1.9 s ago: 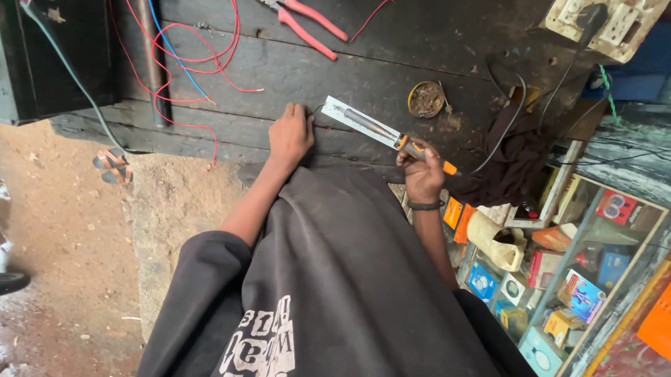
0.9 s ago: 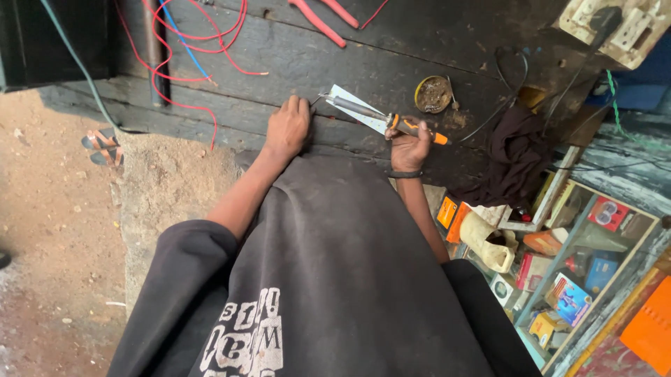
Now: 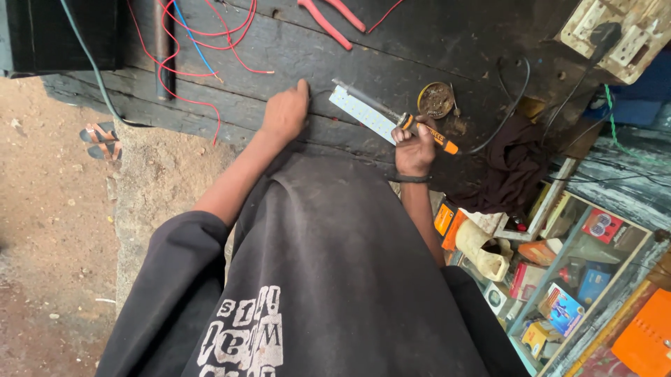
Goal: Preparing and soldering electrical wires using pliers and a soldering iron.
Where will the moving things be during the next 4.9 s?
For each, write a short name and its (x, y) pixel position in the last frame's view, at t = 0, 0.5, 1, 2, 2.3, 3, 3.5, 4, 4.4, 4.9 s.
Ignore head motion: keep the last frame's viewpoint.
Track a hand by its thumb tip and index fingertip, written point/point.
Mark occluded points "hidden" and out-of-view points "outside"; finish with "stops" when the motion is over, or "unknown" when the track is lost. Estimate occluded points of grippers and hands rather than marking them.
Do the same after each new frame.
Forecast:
orange-handled soldering iron: (398, 119) (437, 139) (544, 196) (532, 199) (526, 184) (517, 186) (527, 188) (480, 150) (455, 93) (447, 85)
white LED strip board: (365, 115) (365, 115) (365, 115) (365, 115) (365, 115) (361, 118) (407, 97) (400, 81) stops
thin dark solder wire: (320, 93) (334, 97) (359, 103) (454, 125) (454, 125) (454, 125) (454, 125) (454, 125) (352, 89) (326, 77)
left hand: (299, 101)/(299, 92) (311, 96)/(311, 90) outside (385, 110)/(388, 105) (346, 104)/(353, 77) (336, 124)/(351, 104) (380, 110)/(407, 84) (353, 92)/(351, 42) (340, 88)/(337, 84) (326, 68)/(325, 70)
right hand: (425, 128)/(420, 118) (460, 148)/(446, 140) (541, 218)/(535, 208) (539, 226)/(522, 219) (534, 213)/(520, 205) (528, 215)/(516, 205) (536, 220)/(516, 213) (509, 177)/(492, 165) (502, 109)/(490, 92) (496, 88)/(479, 83)

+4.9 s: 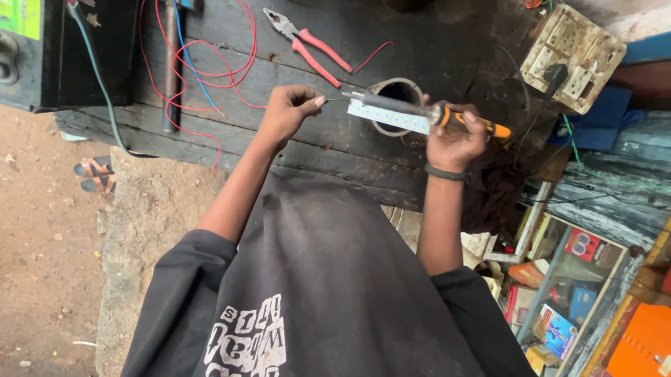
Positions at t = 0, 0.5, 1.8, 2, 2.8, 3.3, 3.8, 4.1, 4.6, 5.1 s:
orange-handled soldering iron: (430, 113) (430, 113) (422, 110) (422, 110) (421, 108) (421, 108) (437, 109) (470, 126) (506, 168) (506, 165)
thin dark solder wire: (334, 99) (334, 86) (324, 81) (323, 81) (322, 84) (313, 72) (327, 55) (335, 45) (345, 33) (351, 34)
left hand: (323, 100)/(323, 102) (316, 85)/(313, 86) (312, 77)/(304, 80) (312, 77)/(304, 81) (310, 79)/(302, 83) (302, 71)/(296, 73) (294, 103)/(289, 101) (302, 86)/(296, 85) (327, 25)/(319, 24) (363, 119)/(363, 116)
right hand: (472, 116)/(457, 112) (465, 114)/(450, 114) (460, 110)/(443, 108) (460, 110)/(444, 108) (457, 105)/(439, 105) (455, 105)/(439, 105) (481, 108)/(459, 106) (520, 137)/(501, 135) (537, 190)/(516, 190) (531, 187)/(517, 185)

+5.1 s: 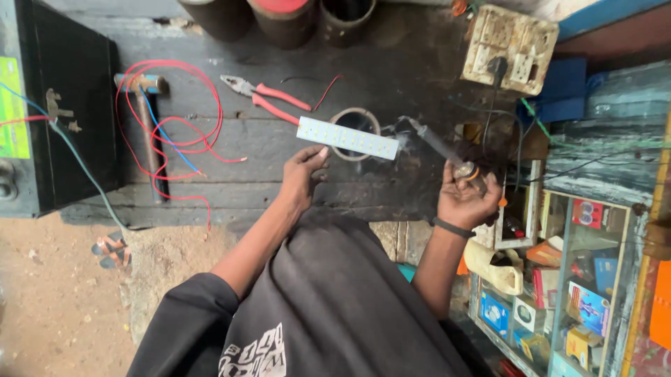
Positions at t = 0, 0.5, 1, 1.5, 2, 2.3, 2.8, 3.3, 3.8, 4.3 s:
orange-handled soldering iron: (460, 164) (492, 174) (512, 155) outside outside outside outside outside stops
wavy red wire: (157, 170) (157, 170) (157, 170) (157, 170) (157, 170) (157, 170) (157, 170) (157, 170) (167, 178) (221, 225)
left hand: (325, 152)/(326, 148) (328, 154)/(329, 159) (328, 164)/(330, 164) (339, 189)/(343, 185) (343, 174)/(348, 173) (348, 171)/(352, 170) (346, 190)/(349, 186) (210, 192)/(207, 189) (250, 180)/(250, 165) (300, 248)/(300, 236)
right hand: (496, 177)/(482, 178) (532, 192)/(505, 186) (556, 178)/(524, 173) outside outside outside outside (432, 74)/(430, 74) (313, 241)/(311, 231) (314, 217)/(307, 217)

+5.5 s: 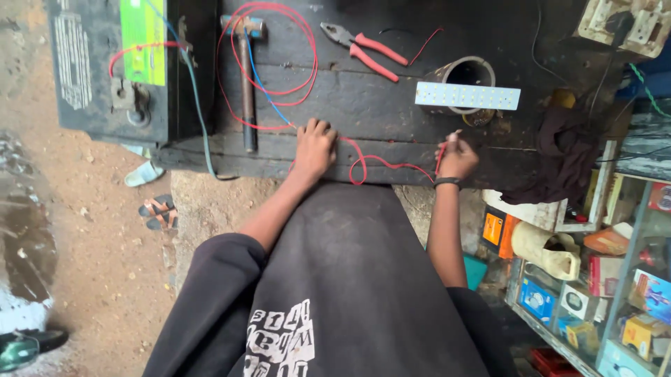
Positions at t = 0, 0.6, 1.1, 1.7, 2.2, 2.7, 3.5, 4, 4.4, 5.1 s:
red-handled pliers: (363, 49) (363, 49) (360, 46) (355, 89) (353, 124) (383, 122) (383, 123) (380, 124) (401, 112) (420, 98)
wavy red wire: (362, 160) (337, 141) stops
long coiled red wire: (275, 54) (275, 54) (275, 53) (276, 44) (272, 21) (273, 7) (275, 52) (272, 51) (295, 98) (319, 91)
left hand: (330, 145)/(334, 137) (286, 106)/(292, 92) (301, 107)/(310, 106) (300, 99)/(303, 99) (311, 71)/(317, 65) (329, 25)/(324, 35) (342, 97)/(362, 75) (343, 99)/(358, 86) (267, 174)/(280, 216) (397, 79)/(407, 102)
right hand: (458, 132)/(448, 138) (349, 129)/(359, 124) (352, 70)/(355, 40) (355, 92)/(373, 79) (350, 133)/(355, 119) (380, 144)/(377, 109) (385, 147)/(376, 105) (377, 141)/(371, 117) (391, 113)/(385, 105) (410, 110)/(407, 109)

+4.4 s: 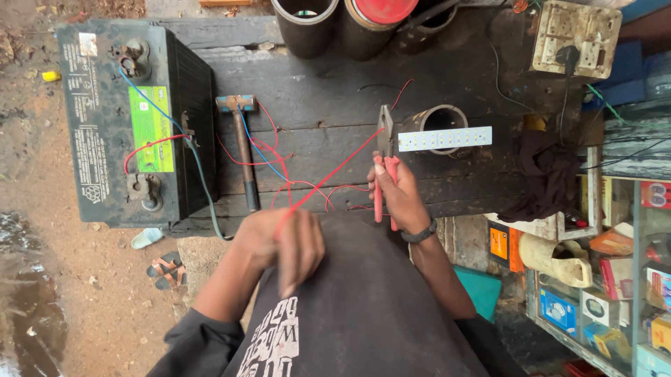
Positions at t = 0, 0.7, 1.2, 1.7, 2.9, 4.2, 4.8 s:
red-handled pliers: (386, 163) (400, 155) (401, 143) (377, 161) (319, 108) stops
long coiled red wire: (288, 183) (311, 169) (305, 145) (294, 132) (252, 130) (250, 171) (278, 124)
left hand: (271, 256)/(285, 289) (373, 159)/(386, 170) (401, 131)/(386, 110) (368, 161)/(344, 149) (273, 137)/(282, 119) (215, 197)/(232, 201) (342, 170)/(345, 124)
right hand: (377, 166)/(371, 158) (393, 166)/(390, 164) (394, 159)/(401, 134) (372, 177)/(371, 171) (309, 147)/(309, 127) (367, 138)/(363, 137) (373, 158)/(375, 154)

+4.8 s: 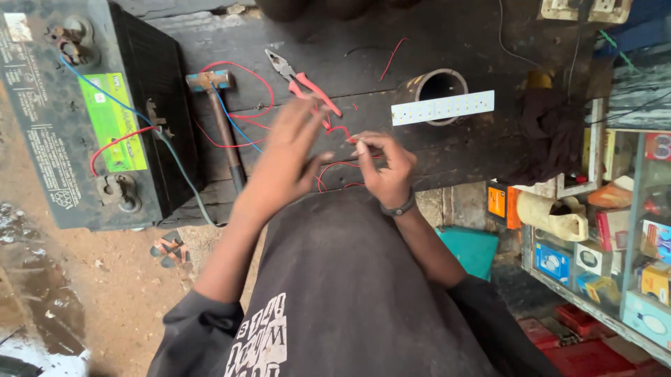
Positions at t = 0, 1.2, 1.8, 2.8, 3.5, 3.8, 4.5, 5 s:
red-handled pliers: (301, 85) (293, 75) (301, 81) (311, 154) (314, 155) (315, 159) stops
long coiled red wire: (252, 113) (234, 115) (245, 125) (219, 135) (227, 132) stops
left hand: (328, 159)/(327, 109) (274, 131)/(275, 126) (279, 139)/(276, 136) (287, 128)/(285, 124) (289, 143)/(289, 128) (296, 143)/(291, 130) (295, 146)/(295, 134) (294, 148)/(294, 134)
right hand: (361, 143)/(363, 139) (305, 94)/(313, 68) (310, 94)/(315, 72) (343, 184)/(316, 144) (346, 183)/(324, 140) (348, 187)/(323, 143) (349, 187)/(326, 149) (351, 185)/(326, 149)

